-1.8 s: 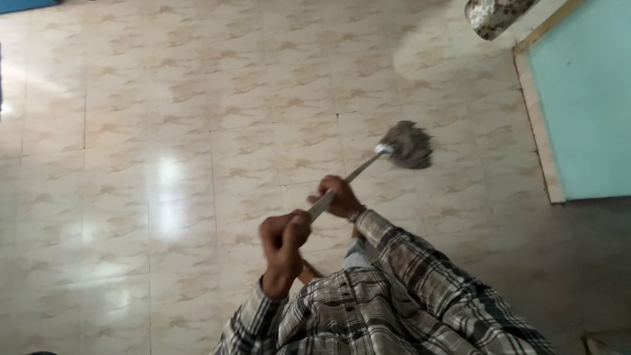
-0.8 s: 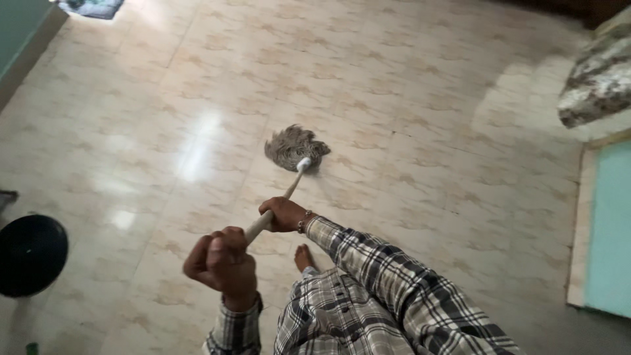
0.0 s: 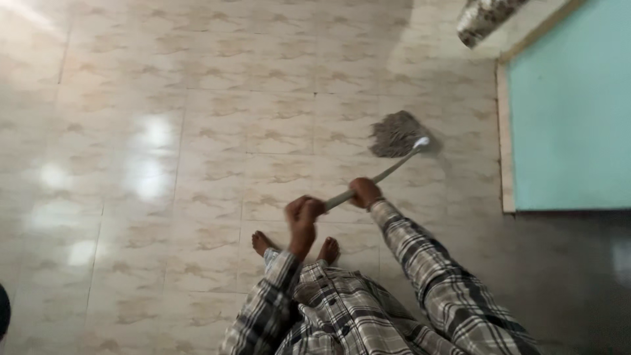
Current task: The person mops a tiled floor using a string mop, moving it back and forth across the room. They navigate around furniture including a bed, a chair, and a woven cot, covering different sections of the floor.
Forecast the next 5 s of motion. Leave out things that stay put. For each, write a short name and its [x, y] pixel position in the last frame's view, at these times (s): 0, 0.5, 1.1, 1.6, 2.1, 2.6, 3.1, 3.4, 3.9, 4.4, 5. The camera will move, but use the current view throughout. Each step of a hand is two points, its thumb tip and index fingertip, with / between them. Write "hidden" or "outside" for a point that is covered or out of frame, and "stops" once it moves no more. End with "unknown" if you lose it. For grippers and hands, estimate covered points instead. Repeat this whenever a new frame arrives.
grey string mop with long handle: [412, 141] [477, 163] [385, 181] [197, 202] [195, 230] [365, 215] [487, 223] [492, 253] [378, 265] [222, 280] [342, 226]
left hand: [311, 200]/[322, 207] [405, 224]/[393, 231] [272, 254]/[273, 260] outside outside [275, 352]/[277, 354] [413, 273]/[414, 278] [410, 274]/[400, 281] outside/[258, 354] outside outside
right hand: [349, 199]/[356, 196] [399, 206]/[410, 208] [296, 219]/[312, 218] [172, 274]/[193, 266] [195, 294]/[204, 283] [318, 271]/[321, 268] [410, 242]/[424, 250] [409, 252]/[419, 259] [303, 265]/[315, 267] [197, 303]/[222, 304] [315, 222]/[325, 235]

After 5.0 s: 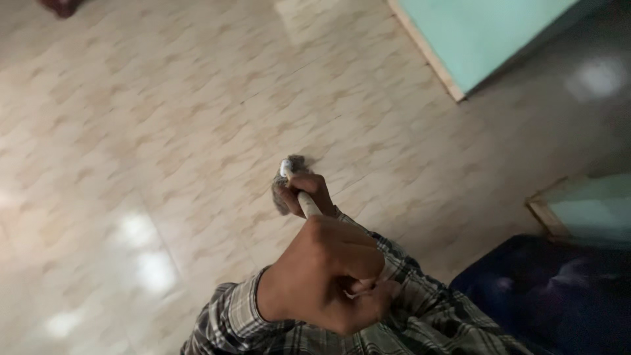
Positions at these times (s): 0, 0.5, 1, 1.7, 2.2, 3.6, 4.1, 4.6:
grey string mop with long handle: [290, 167] [409, 80] [505, 55] [587, 131] [531, 148] [479, 24] [446, 171] [420, 228]
left hand: [383, 290]/[338, 288] [481, 216]/[463, 201] [470, 188]/[462, 174] [468, 142]/[458, 123] [556, 27]/[512, 38] [378, 3]/[367, 7] [337, 132]/[317, 118] [323, 127]/[307, 134]
right hand: [283, 189]/[298, 194] [393, 129]/[399, 137] [461, 133]/[463, 134] [494, 172]/[493, 179] [455, 160]/[454, 171] [372, 72]/[375, 84] [360, 174]/[363, 180] [349, 191]/[349, 202]

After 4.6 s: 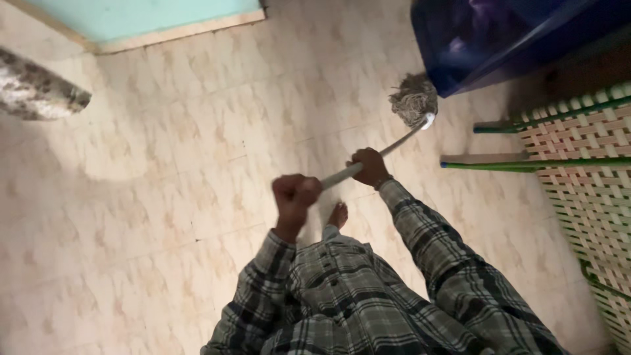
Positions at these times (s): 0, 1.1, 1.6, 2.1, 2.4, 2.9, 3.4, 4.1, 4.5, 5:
grey string mop with long handle: [423, 112] [202, 245] [378, 180] [485, 161] [469, 207] [342, 310] outside [483, 309] [564, 329] outside
left hand: [310, 180]/[308, 198] outside [270, 321]/[287, 334] [432, 248]/[425, 268] [380, 283]/[374, 304] outside outside outside outside outside
right hand: [345, 163]/[356, 167] [209, 312]/[220, 301] [336, 236]/[341, 233] [416, 205]/[427, 208] [377, 228]/[388, 232] [275, 314]/[291, 307] outside [396, 315]/[403, 312] [454, 313]/[461, 314] [388, 353]/outside

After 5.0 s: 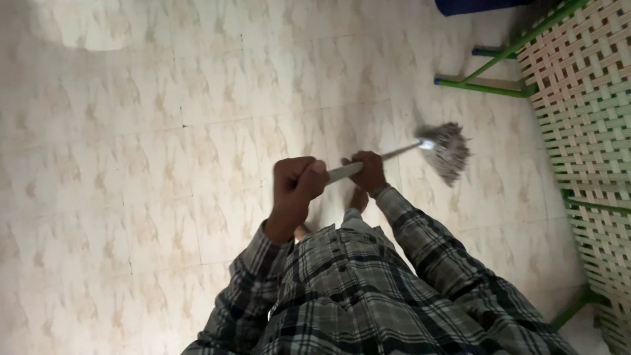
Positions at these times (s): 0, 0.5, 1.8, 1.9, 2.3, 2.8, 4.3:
grey string mop with long handle: [435, 147] [261, 173] [525, 185] [545, 196] [536, 231] [389, 270] [463, 286]
left hand: [319, 162]/[309, 191] outside [419, 206]/[418, 223] [456, 208]/[445, 225] [453, 245]/[436, 266] outside [359, 337]/[370, 351]
right hand: [342, 161]/[354, 169] [226, 228]/[247, 228] [432, 204]/[437, 206] [451, 208]/[456, 209] [430, 222]/[439, 228] [313, 252]/[331, 255] [391, 276]/[400, 273]

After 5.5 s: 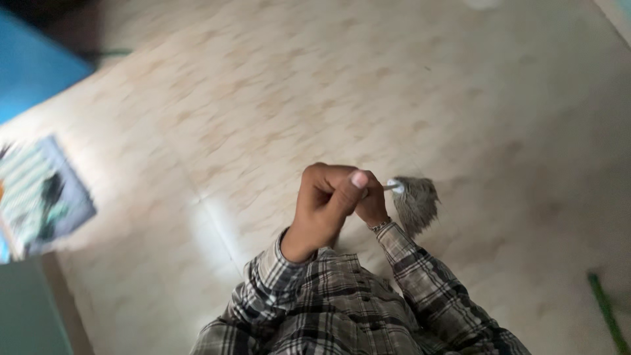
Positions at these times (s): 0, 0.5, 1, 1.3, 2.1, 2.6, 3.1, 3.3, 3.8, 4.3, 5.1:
grey string mop with long handle: [404, 192] [347, 225] [470, 261] [527, 313] [454, 232] [365, 148] [382, 240] [393, 286] [374, 291] [316, 114] [308, 100]
left hand: [364, 175]/[374, 209] [297, 280]/[319, 298] [442, 224]/[430, 255] [521, 199]/[495, 223] [435, 116]/[405, 144] [306, 130]/[305, 172] [298, 195]/[288, 228] [348, 211]/[330, 241] [367, 191]/[341, 192] [253, 23]/[236, 43] outside/[147, 5]
right hand: [346, 186]/[350, 185] [319, 231]/[323, 227] [402, 241]/[416, 247] [444, 255]/[457, 269] [392, 190]/[395, 197] [316, 173]/[328, 177] [334, 228]/[340, 238] [349, 253]/[355, 256] [350, 245]/[352, 251] [294, 117]/[298, 124] [257, 121]/[268, 133]

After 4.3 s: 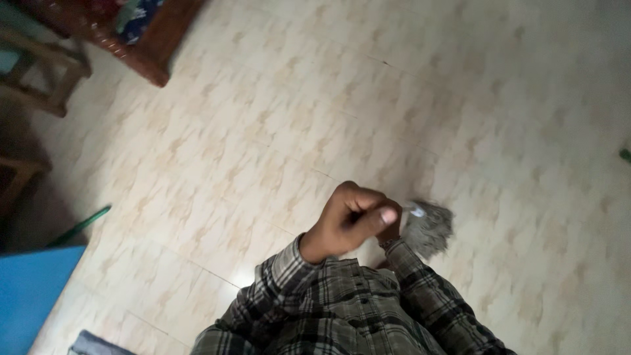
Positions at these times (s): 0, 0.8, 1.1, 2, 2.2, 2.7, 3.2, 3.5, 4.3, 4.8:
grey string mop with long handle: [423, 218] [398, 204] [491, 237] outside outside outside outside outside outside outside
left hand: [390, 211]/[367, 230] [253, 215]/[262, 248] [377, 231]/[372, 258] [616, 305]/[589, 307] outside/[610, 266] outside outside outside/[623, 85] outside outside
right hand: [359, 207]/[364, 209] [324, 228]/[338, 232] [391, 249]/[397, 251] [509, 316]/[511, 319] [514, 293]/[513, 299] [551, 193]/[548, 200] [529, 141]/[529, 152] [496, 157]/[498, 162] [537, 319]/[535, 323] [579, 336]/[608, 345]

